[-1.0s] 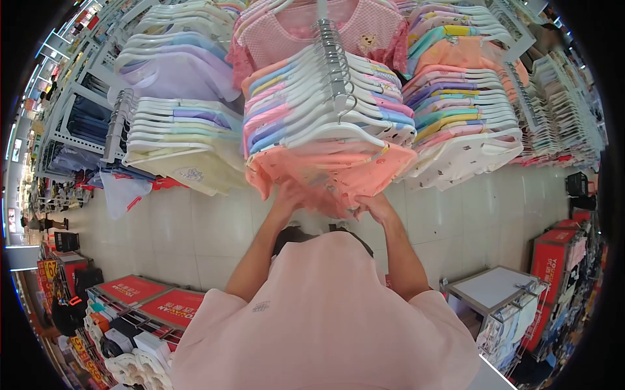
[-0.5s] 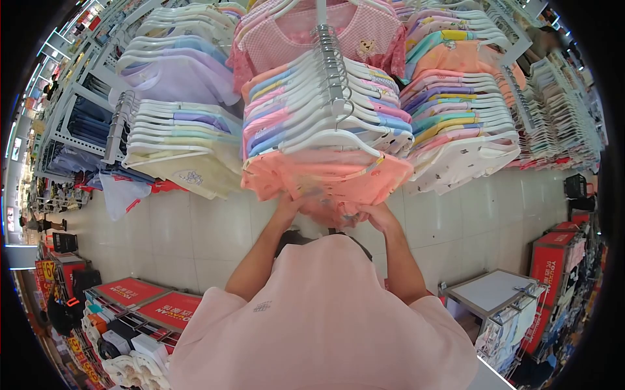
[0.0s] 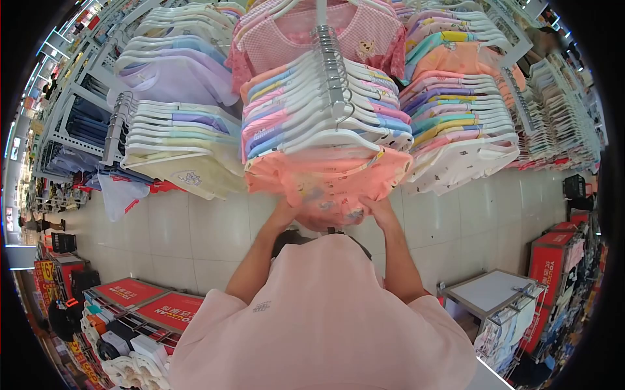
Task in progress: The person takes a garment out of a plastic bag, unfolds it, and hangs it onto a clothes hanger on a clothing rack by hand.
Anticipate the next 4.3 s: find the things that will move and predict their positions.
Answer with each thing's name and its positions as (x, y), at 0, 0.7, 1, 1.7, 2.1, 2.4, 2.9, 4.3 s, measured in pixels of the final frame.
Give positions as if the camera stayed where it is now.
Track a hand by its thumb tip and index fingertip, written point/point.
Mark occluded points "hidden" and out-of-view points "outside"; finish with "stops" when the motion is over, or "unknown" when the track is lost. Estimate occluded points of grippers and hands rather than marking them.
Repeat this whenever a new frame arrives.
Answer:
coral patterned child's shirt on a white hanger: (328, 183) (330, 183) (328, 173) (325, 172) (332, 172) (335, 172) (336, 172) (251, 211)
left hand: (308, 204)/(310, 190) (265, 201)/(264, 205) (306, 199)/(308, 201) (230, 192)/(226, 189) (269, 158)/(268, 155) (277, 160)/(273, 155) (259, 167)/(258, 164) (182, 259)/(183, 254)
right hand: (361, 198)/(366, 183) (391, 196)/(399, 191) (352, 202)/(347, 202) (409, 195)/(408, 193) (404, 153)/(406, 145) (396, 151)/(395, 146) (396, 165)/(396, 169) (197, 249)/(200, 242)

